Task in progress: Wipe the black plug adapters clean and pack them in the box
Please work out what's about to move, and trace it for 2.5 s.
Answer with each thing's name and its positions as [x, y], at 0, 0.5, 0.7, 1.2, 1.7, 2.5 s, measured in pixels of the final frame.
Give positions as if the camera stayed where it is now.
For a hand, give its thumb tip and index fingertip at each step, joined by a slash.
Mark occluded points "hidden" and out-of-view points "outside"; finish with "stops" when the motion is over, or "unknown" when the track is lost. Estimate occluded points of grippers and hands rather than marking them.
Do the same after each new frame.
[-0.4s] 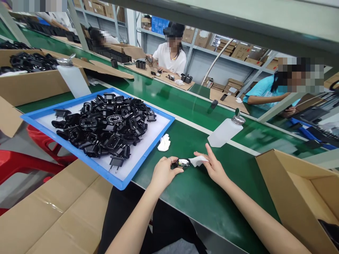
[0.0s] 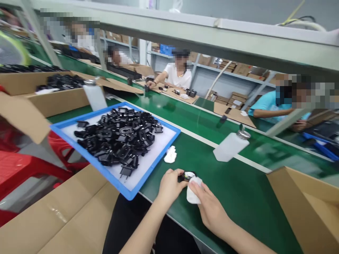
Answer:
folded white wiping cloth: [194, 190] [207, 168] [206, 166] [206, 162] stops
black two-pin plug cap: hidden [132, 165] [124, 170] [164, 183] [176, 178] [190, 173]
left hand: [186, 180]/[185, 173] [138, 167]/[136, 159] [128, 169]/[121, 164] [160, 180]/[153, 179] [184, 182]/[180, 167] [190, 179]/[188, 168]
right hand: [199, 197]/[194, 182] [205, 161]/[202, 161] [207, 159]/[204, 156] [196, 184]/[187, 177] [196, 176]/[193, 173] [191, 177]/[190, 175]

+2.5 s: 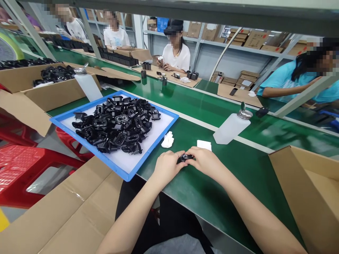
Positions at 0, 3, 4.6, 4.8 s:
black adapter body: hidden [165, 92] [173, 105] [179, 153]
left hand: [186, 162]/[184, 152] [178, 172]/[173, 164] [163, 169]/[167, 172] [163, 168]/[167, 171]
right hand: [187, 160]/[186, 158] outside [172, 111]/[175, 107] [177, 158]/[177, 150]

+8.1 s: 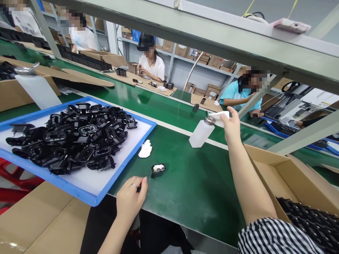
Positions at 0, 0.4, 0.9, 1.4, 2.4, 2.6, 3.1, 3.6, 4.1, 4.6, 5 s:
folded white wiping cloth: [219, 116] [170, 148] [159, 164] [175, 158] [160, 159] [154, 169] [155, 170] [159, 163] [163, 172] [168, 161] [159, 174]
black adapter body: [158, 169] [158, 169] [155, 172] [157, 170] [157, 171] [157, 171] [157, 172] [157, 173] [152, 174] [158, 171] [153, 175]
left hand: [145, 179]/[145, 184] [156, 181]/[149, 169] [160, 175]/[155, 168] [161, 175]/[156, 167] [161, 176]/[156, 169] [161, 177]/[155, 172] [162, 178]/[156, 173] [162, 178]/[155, 172] [160, 175]/[157, 168] [162, 178]/[157, 170] [157, 173]/[154, 175]
right hand: [222, 115]/[227, 107] [172, 144]/[173, 135] [163, 163]/[159, 149] [173, 152]/[173, 142] [162, 158]/[161, 144] [160, 170]/[156, 149] [161, 171]/[158, 151] [164, 163]/[163, 145] [170, 170]/[164, 152] [172, 162]/[168, 148] [162, 182]/[153, 169]

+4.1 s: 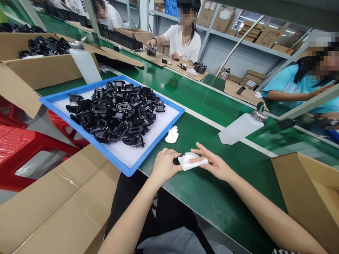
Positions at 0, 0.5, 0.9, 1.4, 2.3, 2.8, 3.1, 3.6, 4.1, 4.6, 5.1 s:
folded white wiping cloth: [192, 162] [198, 152] [188, 163] [200, 146] [211, 154] [214, 150] stops
black adapter body: [178, 160] [184, 159] [179, 162] [185, 160] [186, 160] [186, 160] [185, 157] [185, 159] stops
black two-pin plug cap: hidden hidden hidden hidden [140, 142] [179, 142] [189, 152] [189, 156] stops
left hand: [187, 164]/[183, 156] [188, 167]/[183, 158] [183, 161]/[180, 162] [189, 165]/[182, 161] [146, 143]/[139, 138] [171, 149]/[177, 145] [181, 160]/[184, 151] [186, 164]/[184, 152] [187, 164]/[185, 152] [187, 163]/[186, 151] [185, 164]/[183, 155]
right hand: [199, 162]/[195, 141] [203, 153]/[201, 138] [190, 172]/[184, 157] [203, 152]/[197, 145] [209, 148]/[207, 145] [204, 150]/[195, 145] [192, 159]/[187, 151] [193, 159]/[192, 155] [191, 159]/[190, 156] [191, 160]/[190, 158] [190, 165]/[185, 155]

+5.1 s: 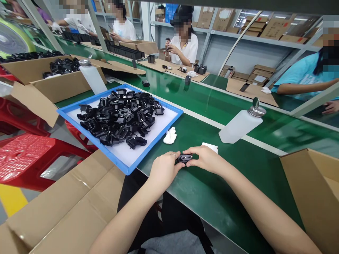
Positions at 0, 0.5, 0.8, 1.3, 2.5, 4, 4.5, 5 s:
black adapter body: [184, 160] [188, 158] [188, 156] [185, 154] outside hidden hidden hidden
black adapter body: [146, 83] [146, 83] [146, 83] [146, 83] [146, 83] [146, 83] [190, 89] [179, 150]
left hand: [182, 164]/[180, 154] [181, 162]/[180, 163] [183, 161]/[180, 162] [183, 166]/[178, 159] [181, 182]/[180, 171] [179, 178]/[183, 175] unknown

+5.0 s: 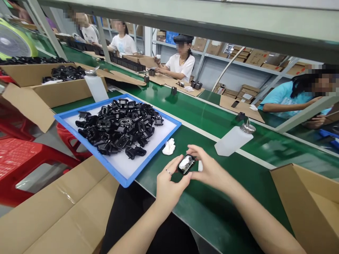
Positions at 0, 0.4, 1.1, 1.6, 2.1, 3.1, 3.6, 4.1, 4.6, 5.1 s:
folded white wiping cloth: [201, 166] [208, 169] [267, 124] [257, 125] [256, 126] [237, 139] [195, 177] [198, 163] [185, 172] [187, 183]
black adapter body: [186, 164] [188, 186] [194, 183] [194, 181] [192, 180] [191, 180] [191, 181] [189, 179] [186, 180] [178, 180]
left hand: [187, 172]/[183, 156] [186, 183]/[184, 164] [184, 184]/[185, 175] [184, 184]/[185, 175] [184, 184]/[185, 175] [186, 187]/[184, 175] [185, 187]/[185, 177] [183, 186]/[183, 175] [184, 185]/[182, 175] [184, 185]/[184, 177]
right hand: [189, 167]/[189, 147] [206, 166]/[207, 163] [271, 122]/[271, 120] [255, 126]/[253, 122] [255, 127]/[252, 122] [236, 140]/[235, 135] [194, 174]/[190, 173] [198, 160]/[195, 157] [187, 172]/[181, 169] [188, 181]/[184, 185]

